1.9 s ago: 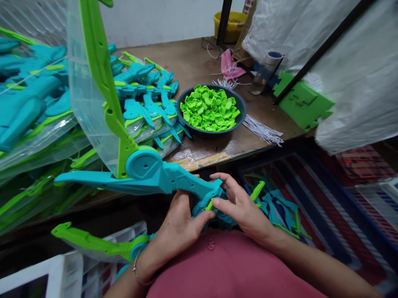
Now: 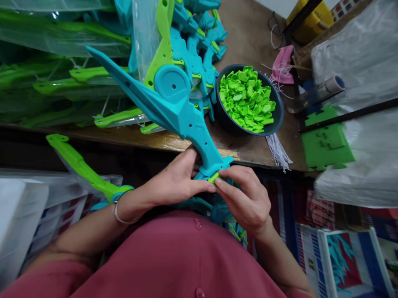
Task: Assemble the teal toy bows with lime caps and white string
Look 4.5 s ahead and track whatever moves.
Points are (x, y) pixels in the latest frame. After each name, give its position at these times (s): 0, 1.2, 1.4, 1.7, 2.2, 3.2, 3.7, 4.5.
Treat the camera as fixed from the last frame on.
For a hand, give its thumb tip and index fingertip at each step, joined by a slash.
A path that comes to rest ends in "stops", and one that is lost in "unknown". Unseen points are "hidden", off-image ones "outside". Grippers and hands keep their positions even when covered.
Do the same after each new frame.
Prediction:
teal toy bow with lime limbs: (213, 168) (212, 176) (211, 173) (214, 164) (222, 187) (214, 142) (220, 151) (222, 154)
lime plastic cap: (213, 178) (211, 187) (210, 182) (212, 170) (230, 180) hidden hidden hidden
lime plastic cap: hidden hidden hidden hidden hidden (255, 128) (227, 157) (225, 164)
left hand: (217, 187)/(214, 163) (211, 189)/(213, 171) (210, 186)/(211, 165) (210, 173)/(211, 141) (219, 190)/(221, 176) (220, 147)/(221, 130) (227, 164)/(226, 145) (232, 167)/(232, 150)
right hand: (219, 187)/(211, 181) (211, 185)/(216, 167) (209, 179)/(214, 163) (211, 177)/(217, 157) (238, 141)/(234, 145) (254, 129)/(257, 128) (234, 172)/(227, 161) (236, 177)/(224, 173)

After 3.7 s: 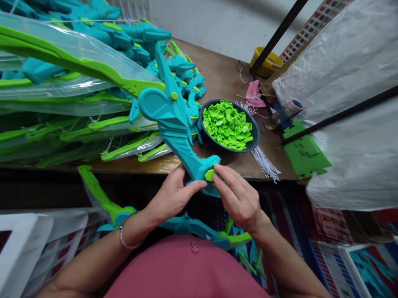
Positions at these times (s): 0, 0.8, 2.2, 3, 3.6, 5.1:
teal toy bow with lime limbs: (204, 170) (205, 172) (203, 179) (201, 201) (194, 208) (198, 224)
lime plastic cap: hidden hidden hidden (207, 202) (199, 211) (204, 230)
lime plastic cap: (210, 175) (209, 180) (203, 187) hidden hidden hidden
white string: hidden hidden hidden hidden (264, 160) (238, 186)
left hand: (210, 180)/(209, 164) (213, 182)/(213, 168) (208, 189)/(210, 174) (204, 194)/(205, 188) (201, 199)/(198, 205) (204, 229)/(200, 234)
right hand: (219, 187)/(209, 178) (220, 191)/(209, 189) (209, 183)/(212, 172) (259, 167)/(256, 166) (270, 165)/(266, 164) (280, 157)/(279, 160)

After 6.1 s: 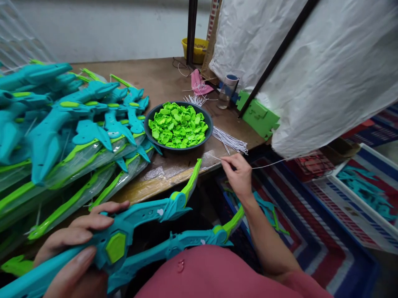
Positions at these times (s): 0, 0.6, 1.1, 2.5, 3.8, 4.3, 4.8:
teal toy bow with lime limbs: (114, 244) (119, 240) (118, 240) (120, 242) (179, 234) (179, 268) (152, 288)
lime plastic cap: (116, 247) (119, 244) (119, 244) (122, 246) (181, 243) hidden hidden
white string: (258, 167) (206, 163) (207, 164) (210, 161) hidden hidden (173, 213)
left hand: (96, 246)/(89, 242) (105, 239)/(94, 240) (102, 240)/(91, 242) (109, 239)/(101, 243) outside/(53, 222) (3, 257)/(52, 227) (41, 244)/(82, 212)
right hand: (224, 160)/(220, 160) (210, 162)/(207, 165) (210, 163)/(208, 165) (211, 159)/(208, 163) unknown

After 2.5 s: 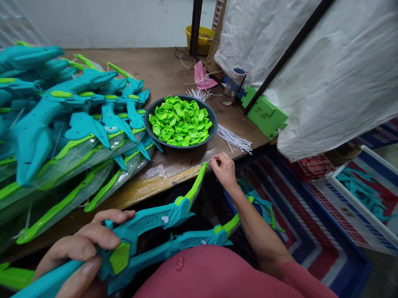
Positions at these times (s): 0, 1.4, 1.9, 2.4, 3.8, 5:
teal toy bow with lime limbs: (118, 253) (184, 246) (183, 284) outside hidden (96, 293)
lime plastic cap: (119, 257) (186, 255) hidden hidden hidden hidden
white string: (213, 161) hidden hidden (177, 222) outside hidden
left hand: (106, 250)/(95, 256) outside/(40, 231) outside/(40, 235) (25, 259)/(75, 217) unknown

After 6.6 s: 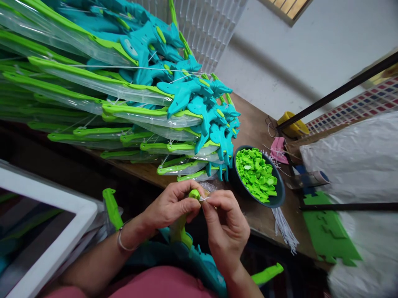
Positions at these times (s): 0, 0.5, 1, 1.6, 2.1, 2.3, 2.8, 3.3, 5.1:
teal toy bow with lime limbs: (160, 253) (160, 253) (160, 253) (160, 253) (160, 253) (160, 253) (160, 253) (160, 253) (191, 268)
left hand: (202, 202)/(202, 200) (203, 194)/(199, 201) (205, 194)/(199, 199) (206, 191)/(201, 199) (207, 192)/(200, 200) (207, 192)/(201, 200) (205, 190)/(200, 199) (203, 187)/(196, 195) unknown
right hand: (206, 204)/(206, 205) (205, 203)/(204, 202) (208, 200)/(207, 201) (209, 199)/(205, 201) (217, 203)/(212, 206) (213, 206)/(212, 203) (204, 199)/(202, 196) (215, 205)/(212, 211) (173, 268)/(180, 258)

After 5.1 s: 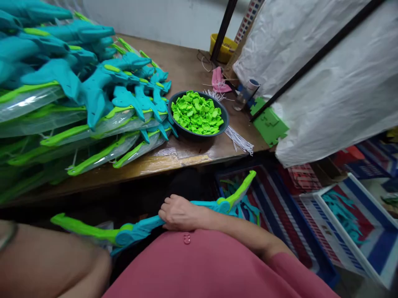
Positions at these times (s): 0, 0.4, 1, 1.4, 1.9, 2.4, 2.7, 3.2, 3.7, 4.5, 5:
teal toy bow with lime limbs: (177, 217) (213, 191) (225, 178) (166, 173) (160, 169) (168, 171) (175, 172) (178, 169) (181, 169) (181, 177) (181, 185)
lime plastic cap: hidden hidden hidden hidden hidden (197, 130) (189, 144) (184, 170) (181, 172) (183, 183) (181, 191)
right hand: (161, 228)/(165, 218) (199, 197)/(195, 189) (212, 165)/(207, 156) (178, 125)/(174, 125) (184, 125)/(184, 126) (190, 120)/(193, 119) (189, 140)/(190, 139) (187, 182)/(179, 175) (187, 185)/(179, 175) (182, 181)/(180, 161) (179, 189)/(179, 171)

